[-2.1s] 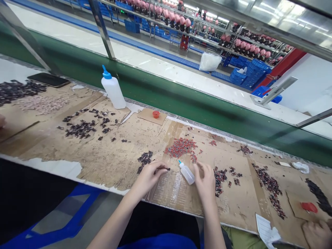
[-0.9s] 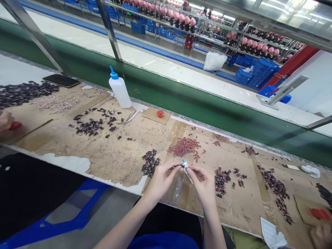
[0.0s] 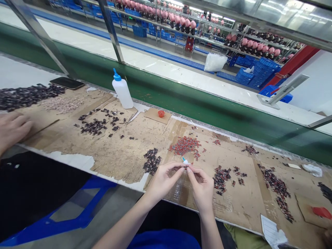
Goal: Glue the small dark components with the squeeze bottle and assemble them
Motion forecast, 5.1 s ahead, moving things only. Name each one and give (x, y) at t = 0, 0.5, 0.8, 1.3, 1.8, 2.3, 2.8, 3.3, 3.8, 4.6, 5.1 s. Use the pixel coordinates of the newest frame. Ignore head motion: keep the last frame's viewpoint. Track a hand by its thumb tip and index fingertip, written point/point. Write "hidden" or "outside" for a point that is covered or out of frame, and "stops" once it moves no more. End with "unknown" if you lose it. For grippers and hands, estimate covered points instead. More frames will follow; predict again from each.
small clear squeeze bottle with blue tip: (187, 166) (187, 166) (187, 166) (196, 162) (197, 164) (192, 161) (192, 161) (192, 160) (194, 161) (203, 157) (203, 157)
small dark component: (186, 167) (192, 168) (219, 167) hidden hidden hidden hidden hidden hidden hidden hidden
small dark component: hidden hidden hidden hidden (178, 167) (178, 168) (178, 167) (178, 167) (178, 167) (180, 167) (186, 165)
tiny red component: (187, 167) (193, 168) (219, 167) hidden hidden hidden hidden hidden hidden hidden hidden
left hand: (184, 170)/(187, 168) (190, 169)/(188, 160) (158, 147)/(158, 148) (164, 153)/(166, 155) (174, 169)/(178, 165) (174, 168)/(178, 165) (174, 168)/(178, 167) (175, 168)/(178, 167) (174, 168)/(178, 167) (177, 169)/(181, 168) (183, 167)/(186, 165)
right hand: (187, 169)/(186, 168) (196, 172)/(194, 171) (218, 170)/(218, 170) (193, 171)/(198, 169) (196, 166)/(198, 167) (191, 166)/(191, 170) (193, 166)/(192, 169) (192, 166)/(191, 170) (194, 166)/(193, 170) (192, 163)/(187, 165) (193, 164)/(191, 166)

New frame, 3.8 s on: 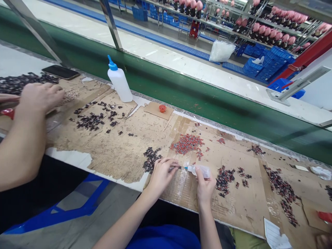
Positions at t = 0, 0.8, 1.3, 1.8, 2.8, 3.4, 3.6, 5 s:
small clear squeeze bottle with blue tip: (200, 170) (210, 166) (210, 166) (210, 166) (210, 166) (210, 166) (210, 166) (213, 179)
small dark component: (179, 167) (182, 167) (188, 167) (178, 160) (185, 175) (187, 177) (189, 178) hidden
tiny red component: hidden hidden (196, 167) (193, 169) (186, 174) (187, 177) (189, 178) hidden
left hand: (176, 168)/(179, 167) (178, 169)/(183, 168) (185, 168)/(189, 166) (176, 162)/(179, 160) (183, 178)/(186, 178) (185, 180)/(188, 180) (186, 181)/(190, 181) (177, 172)/(181, 174)
right hand: (197, 168)/(196, 171) (195, 163)/(189, 165) (197, 167)/(193, 167) (182, 186)/(178, 184) (188, 176)/(187, 178) (188, 178)/(188, 177) (191, 180)/(191, 174) (217, 172)/(210, 173)

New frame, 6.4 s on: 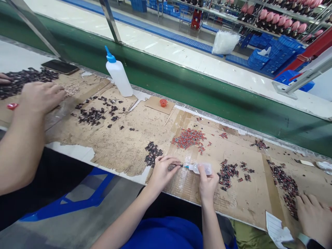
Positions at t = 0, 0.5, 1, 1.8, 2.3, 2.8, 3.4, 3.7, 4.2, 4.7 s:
small clear squeeze bottle with blue tip: (200, 168) (199, 168) (215, 170) (185, 174) (185, 174) (185, 174) (185, 174) (185, 174) (192, 168) (211, 169)
small dark component: (182, 165) (181, 165) (182, 166) (189, 168) (192, 166) (193, 166) (198, 169) hidden hidden hidden
tiny red component: hidden hidden hidden (203, 153) (194, 166) (194, 167) (199, 169) hidden hidden hidden
left hand: (178, 167)/(180, 164) (179, 166)/(180, 164) (178, 167)/(182, 166) (185, 170)/(188, 169) (188, 166)/(193, 166) (191, 166)/(195, 168) (197, 169)/(200, 171) (184, 162)/(190, 157) (160, 151)/(166, 153) (179, 164)/(181, 166)
right hand: (199, 164)/(198, 170) (198, 164)/(196, 169) (214, 164)/(211, 167) (202, 154)/(200, 155) (195, 167)/(193, 166) (195, 168)/(191, 167) (198, 171)/(197, 168) (215, 169)/(221, 164) (188, 168)/(192, 164) (209, 165)/(207, 168)

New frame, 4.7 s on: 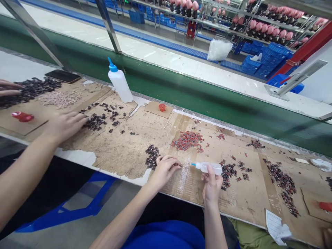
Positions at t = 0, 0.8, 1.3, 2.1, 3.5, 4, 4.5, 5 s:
small clear squeeze bottle with blue tip: (209, 167) (197, 166) (198, 166) (200, 168) (198, 185) stops
small dark component: (181, 166) (180, 166) (180, 166) (180, 164) (183, 151) (183, 152) (183, 151) (219, 151)
tiny red component: hidden hidden hidden hidden (184, 150) (183, 151) (183, 151) (219, 151)
left hand: (178, 166)/(180, 167) (176, 167)/(179, 166) (176, 167)/(179, 166) (174, 165)/(180, 166) (178, 155)/(182, 153) (181, 154)/(184, 153) (184, 153)/(184, 151) (188, 176)/(190, 167)
right hand: (207, 165)/(205, 168) (194, 163)/(192, 168) (195, 163)/(194, 168) (198, 165)/(199, 166) (185, 150)/(185, 149) (183, 151)/(182, 152) (184, 151)/(183, 151) (218, 159)/(221, 153)

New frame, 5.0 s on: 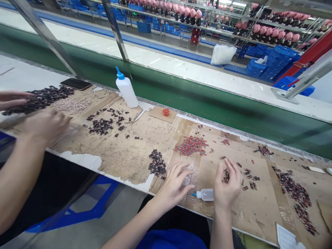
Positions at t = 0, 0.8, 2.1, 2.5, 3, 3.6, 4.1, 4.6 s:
small clear squeeze bottle with blue tip: (205, 195) (214, 188) (213, 178) (204, 179) (202, 178) (203, 178) (205, 178) (204, 165)
small dark component: hidden hidden (185, 176) (185, 175) (185, 175) (185, 175) (185, 175) (172, 163)
left hand: (191, 183)/(193, 173) (161, 150)/(168, 152) (182, 175)/(184, 177) (182, 176)/(183, 177) (182, 176)/(184, 177) (182, 176)/(183, 177) (182, 175)/(183, 177) (168, 164)/(170, 164)
right hand: (222, 166)/(225, 160) (206, 189)/(210, 182) (213, 174)/(211, 179) (203, 175)/(201, 181) (200, 175)/(198, 179) (202, 175)/(199, 180) (204, 174)/(202, 179) (193, 160)/(198, 157)

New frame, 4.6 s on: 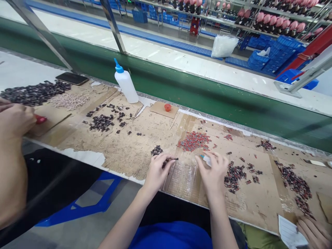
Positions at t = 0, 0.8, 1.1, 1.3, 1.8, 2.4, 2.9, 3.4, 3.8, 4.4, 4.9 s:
small clear squeeze bottle with blue tip: (208, 160) (214, 163) (214, 163) (214, 163) (214, 163) (214, 163) (212, 163) (221, 172) (206, 167) stops
small dark component: (176, 159) (178, 155) (182, 158) (184, 160) (189, 166) (242, 170) hidden hidden hidden hidden hidden
tiny red component: hidden (180, 155) (183, 158) (185, 159) (190, 166) (242, 170) hidden hidden hidden hidden hidden
left hand: (172, 160)/(174, 160) (173, 157)/(178, 157) (178, 159)/(182, 160) (180, 160)/(184, 161) (187, 169)/(190, 168) (190, 167)/(192, 162) (167, 155)/(169, 158) (182, 169)/(186, 171) (182, 168)/(186, 167) stops
right hand: (198, 156)/(202, 153) (183, 156)/(178, 155) (183, 159)/(182, 158) (185, 161)/(184, 159) (191, 167)/(191, 162) (242, 174)/(240, 171) (209, 166)/(213, 161) (221, 170)/(218, 167) (204, 163)/(202, 167) stops

